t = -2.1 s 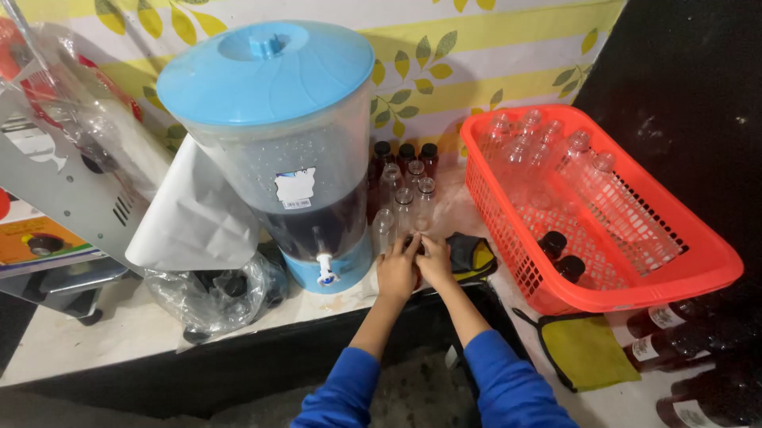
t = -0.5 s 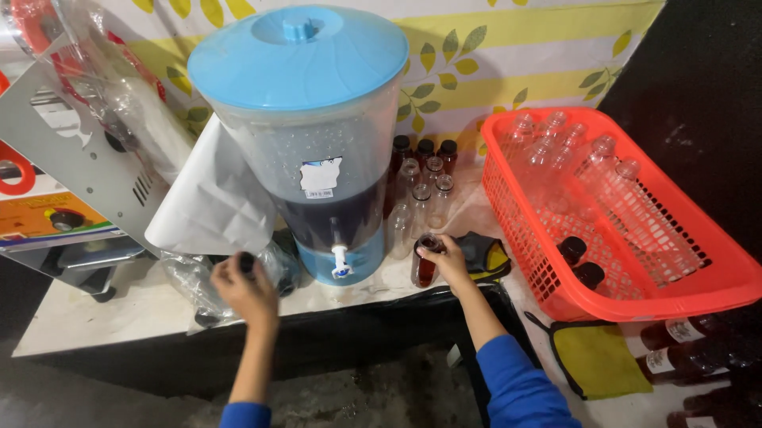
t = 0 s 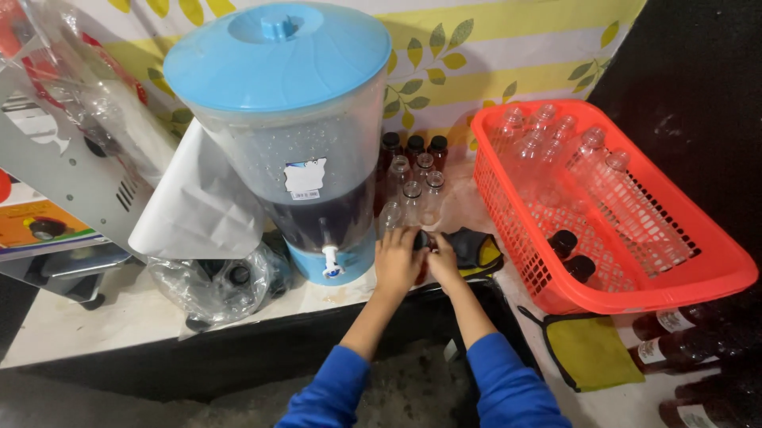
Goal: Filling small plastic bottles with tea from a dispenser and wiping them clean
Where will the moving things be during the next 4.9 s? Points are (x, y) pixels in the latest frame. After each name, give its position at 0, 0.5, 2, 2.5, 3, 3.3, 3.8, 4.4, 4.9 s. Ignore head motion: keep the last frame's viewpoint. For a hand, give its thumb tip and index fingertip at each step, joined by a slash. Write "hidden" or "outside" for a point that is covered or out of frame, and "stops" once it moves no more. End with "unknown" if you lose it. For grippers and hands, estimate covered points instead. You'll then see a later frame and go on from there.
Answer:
small plastic bottle of tea: (420, 269) (419, 266) (425, 263) (419, 260) (423, 274) (430, 285) (437, 296) (439, 301) (433, 297)
black bottle cap: (420, 240) (421, 238) hidden (419, 239) (426, 243) (433, 236) (443, 245) stops
left hand: (426, 251)/(418, 229) (427, 245)/(424, 229) (419, 253)/(419, 231) (429, 266)/(389, 239) (435, 275)/(424, 256) (442, 277)/(439, 263) (456, 287)/(454, 270) (446, 291)/(459, 281) (457, 287)/(449, 271)
right hand: (425, 250)/(420, 232) (423, 261)/(423, 234) (418, 236)/(413, 232) (424, 232)/(420, 229) (422, 244)/(423, 234) (420, 244)/(416, 232) (445, 242)/(419, 230) (453, 243)/(429, 245) (432, 241)/(429, 237)

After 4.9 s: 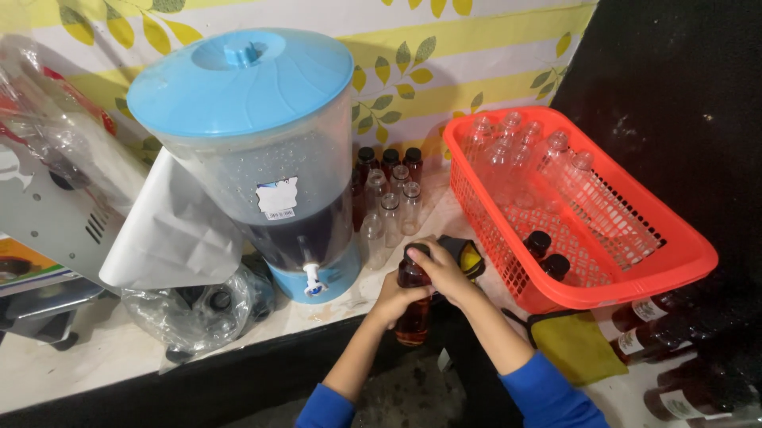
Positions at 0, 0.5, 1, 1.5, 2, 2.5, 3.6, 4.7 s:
small plastic bottle of tea: (413, 302) (414, 319) (413, 312) (397, 308) (394, 310) (396, 298) (427, 264) (433, 255)
black bottle cap: (417, 251) (412, 262) (405, 259) (382, 263) (385, 264) (386, 254) (421, 216) (426, 205)
gray and yellow cloth: (462, 256) (462, 256) (462, 256) (450, 254) (444, 251) (442, 254) (457, 231) (459, 232)
left hand: (436, 290)/(428, 275) (406, 306)/(438, 306) (417, 291)/(423, 287) (397, 280)/(400, 293) (401, 281)/(398, 289) (397, 268)/(396, 276) (396, 215)/(427, 230) (448, 231)/(438, 224)
right hand: (408, 247)/(406, 243) (422, 257)/(397, 263) (406, 250)/(400, 253) (441, 284)/(450, 263) (430, 267)/(437, 241) (442, 265)/(446, 254) (421, 232)/(427, 217) (446, 214)/(445, 206)

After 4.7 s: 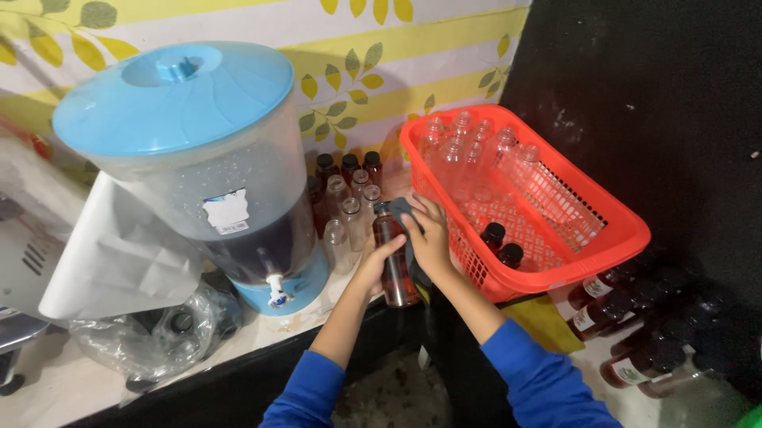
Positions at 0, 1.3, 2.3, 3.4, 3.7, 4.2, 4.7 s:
small plastic bottle of tea: (394, 257) (379, 271) (375, 266) (383, 256) (380, 252) (378, 264) (394, 265)
black bottle cap: (383, 208) (367, 224) (360, 216) (372, 207) (362, 212) (386, 236) (410, 259)
gray and yellow cloth: (407, 232) (408, 257) (412, 266) (407, 256) (408, 288) (415, 251) (413, 252)
left hand: (406, 232)/(397, 226) (389, 247)/(384, 246) (381, 243)/(378, 237) (396, 234)/(385, 225) (370, 217)/(377, 223) (365, 248)/(387, 247) (377, 244)/(395, 256)
right hand: (403, 216)/(401, 208) (401, 248)/(411, 239) (405, 251)/(408, 245) (404, 248)/(405, 243) (412, 271)/(412, 262) (389, 288)/(389, 260) (395, 288)/(416, 239)

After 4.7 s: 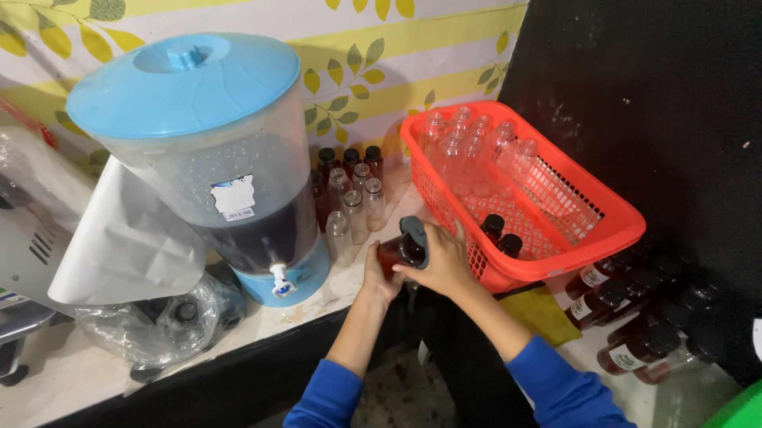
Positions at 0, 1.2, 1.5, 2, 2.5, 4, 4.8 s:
small plastic bottle of tea: (395, 254) (400, 244) (400, 250) (398, 249) (398, 252) (388, 239) (383, 258)
black bottle cap: (411, 248) (405, 238) (403, 235) hidden hidden hidden (362, 277)
gray and yellow cloth: (416, 238) (413, 221) (416, 227) (423, 266) (419, 262) (396, 261) (414, 249)
left hand: (379, 234)/(396, 245) (415, 264)/(407, 247) (417, 270)/(408, 249) (407, 268)/(400, 250) (399, 273)/(395, 253) (361, 234)/(376, 231) (378, 230)/(403, 241)
right hand: (398, 274)/(418, 226) (414, 230)/(406, 205) (411, 239)/(410, 231) (412, 237)/(419, 234) (410, 235)/(418, 234) (368, 286)/(375, 280) (395, 261)/(406, 226)

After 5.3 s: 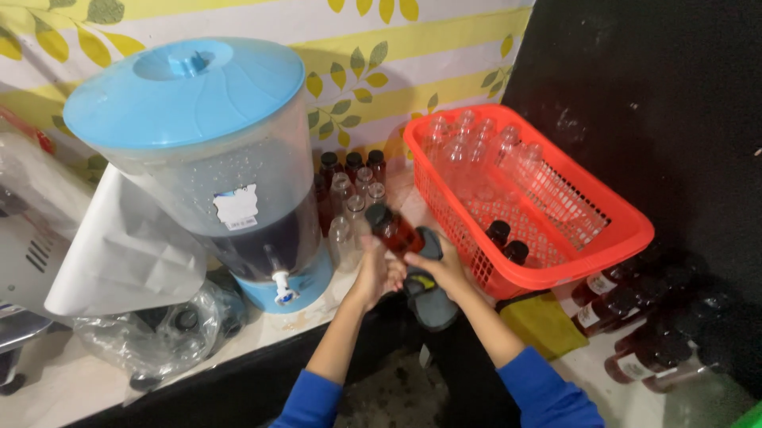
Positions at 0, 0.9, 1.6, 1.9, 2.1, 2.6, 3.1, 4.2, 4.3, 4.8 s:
small plastic bottle of tea: (396, 233) (388, 252) (403, 266) (388, 251) (391, 252) (394, 265) (397, 270) (392, 272) (392, 272) (389, 259)
black bottle cap: (377, 215) (380, 214) (397, 219) (381, 209) (386, 210) (394, 218) (395, 221) (388, 225) (387, 226) (383, 215)
gray and yellow cloth: (427, 285) (403, 266) (414, 247) (410, 274) (406, 278) (406, 249) (410, 246) (407, 257) (406, 255) (415, 286)
left hand: (373, 238)/(399, 245) (379, 240)/(386, 249) (375, 253)/(400, 253) (381, 229)/(384, 240) (366, 239)/(379, 240) (364, 245)/(386, 235) (380, 256)/(395, 250) (382, 254)/(398, 259) (386, 253)/(397, 258) (380, 238)/(389, 244)
right hand: (402, 257)/(416, 232) (399, 284)/(389, 262) (407, 247)/(405, 229) (402, 292)/(392, 280) (401, 291)/(389, 283) (395, 262)/(390, 253) (398, 244)/(396, 233) (394, 258)/(398, 228) (397, 254)/(400, 233) (406, 298)/(398, 292)

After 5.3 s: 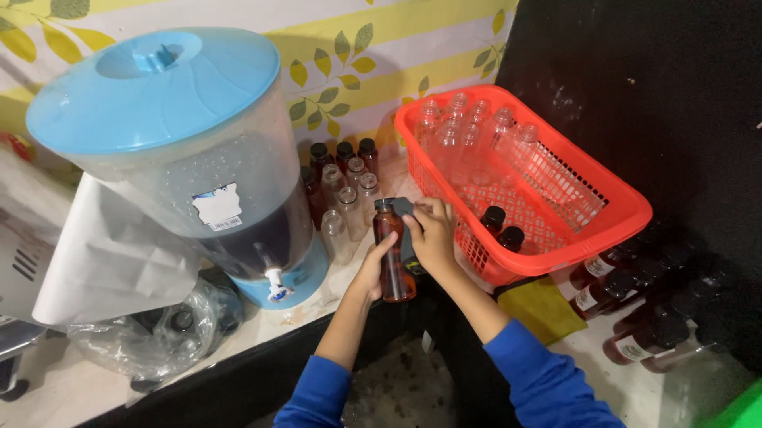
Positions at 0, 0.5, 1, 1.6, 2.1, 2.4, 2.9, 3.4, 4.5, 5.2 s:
small plastic bottle of tea: (393, 253) (387, 232) (406, 254) (390, 240) (399, 252) (404, 250) (392, 243) (394, 265) (391, 251) (406, 253)
black bottle cap: (385, 203) (376, 185) (403, 204) (380, 194) (392, 201) (397, 202) (380, 201) (390, 217) (388, 205) (395, 211)
gray and yellow cloth: (407, 233) (411, 271) (427, 223) (413, 254) (414, 233) (423, 224) (420, 271) (410, 252) (409, 269) (429, 249)
left hand: (397, 232)/(395, 239) (374, 208)/(380, 209) (389, 214)/(410, 221) (391, 220)/(387, 215) (392, 221)/(399, 219) (417, 228)/(411, 223) (391, 212)/(382, 219) (388, 222)/(384, 222) (381, 227)/(381, 218) (426, 237)/(406, 223)
right hand: (404, 216)/(410, 216) (413, 273)/(409, 257) (404, 235)/(397, 222) (408, 263)/(411, 254) (405, 250)/(398, 233) (420, 227)/(421, 221) (419, 279)/(416, 258) (402, 258)/(395, 249) (401, 284)/(391, 269) (428, 255)/(430, 256)

